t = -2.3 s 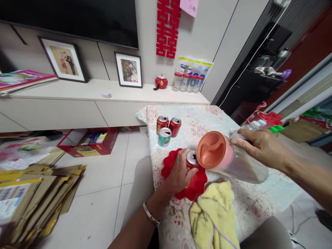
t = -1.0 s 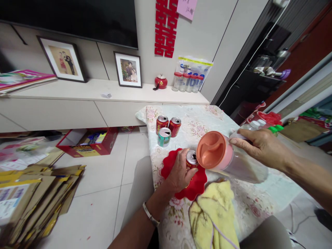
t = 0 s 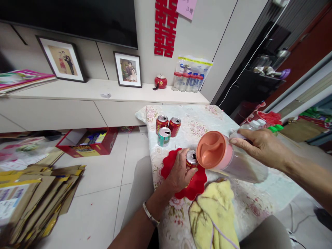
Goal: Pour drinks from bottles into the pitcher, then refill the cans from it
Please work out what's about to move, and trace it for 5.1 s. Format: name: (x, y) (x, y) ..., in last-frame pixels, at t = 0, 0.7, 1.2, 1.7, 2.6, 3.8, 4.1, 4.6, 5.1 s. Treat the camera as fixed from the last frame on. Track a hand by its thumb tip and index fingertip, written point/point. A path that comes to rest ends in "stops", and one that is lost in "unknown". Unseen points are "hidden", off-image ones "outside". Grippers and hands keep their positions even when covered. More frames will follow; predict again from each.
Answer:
clear pitcher with orange lid: (233, 156) (233, 156) (233, 156) (232, 156) (233, 156) (232, 144) (231, 148) (239, 154) (242, 156)
right hand: (230, 140)/(243, 147) (230, 140)/(243, 148) (230, 140)/(242, 148) (230, 140)/(242, 147) (231, 140)/(245, 148) (264, 132)/(260, 145) (262, 138)/(259, 151) (270, 149)/(264, 162) (275, 152)/(266, 163)

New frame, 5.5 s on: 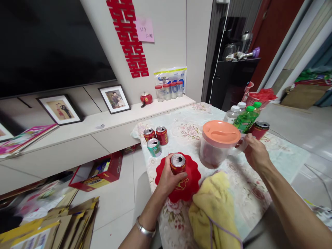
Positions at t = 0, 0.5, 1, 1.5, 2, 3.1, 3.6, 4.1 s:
red drink can: (178, 166) (175, 168) (176, 173) stops
yellow towel: (214, 211) (214, 211) (211, 214) (208, 211) (200, 202) (205, 173) stops
left hand: (187, 174)/(177, 156) (184, 175)/(172, 156) (186, 178)/(174, 158) (186, 179)/(176, 159) (187, 179)/(177, 159) (184, 180)/(177, 162) (184, 175)/(176, 160) (178, 174)/(174, 160)
right hand: (246, 134)/(241, 140) (250, 140)/(247, 138) (209, 200)/(211, 179) (210, 175)/(207, 174) (182, 161)/(178, 166) (181, 168)/(180, 169) unknown

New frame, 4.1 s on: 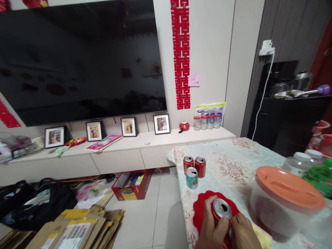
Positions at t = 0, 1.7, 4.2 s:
left hand: (225, 220)/(217, 199) (226, 226)/(213, 197) (226, 233)/(215, 194)

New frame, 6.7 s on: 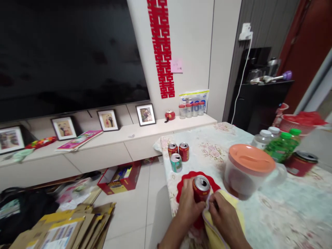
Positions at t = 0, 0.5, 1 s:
red drink can: (201, 190) (205, 193) (203, 198)
left hand: (203, 206)/(201, 183) (214, 203)/(203, 182) (217, 207)/(203, 185)
right hand: (211, 202)/(211, 207) (215, 200)/(214, 188) (216, 202)/(207, 192)

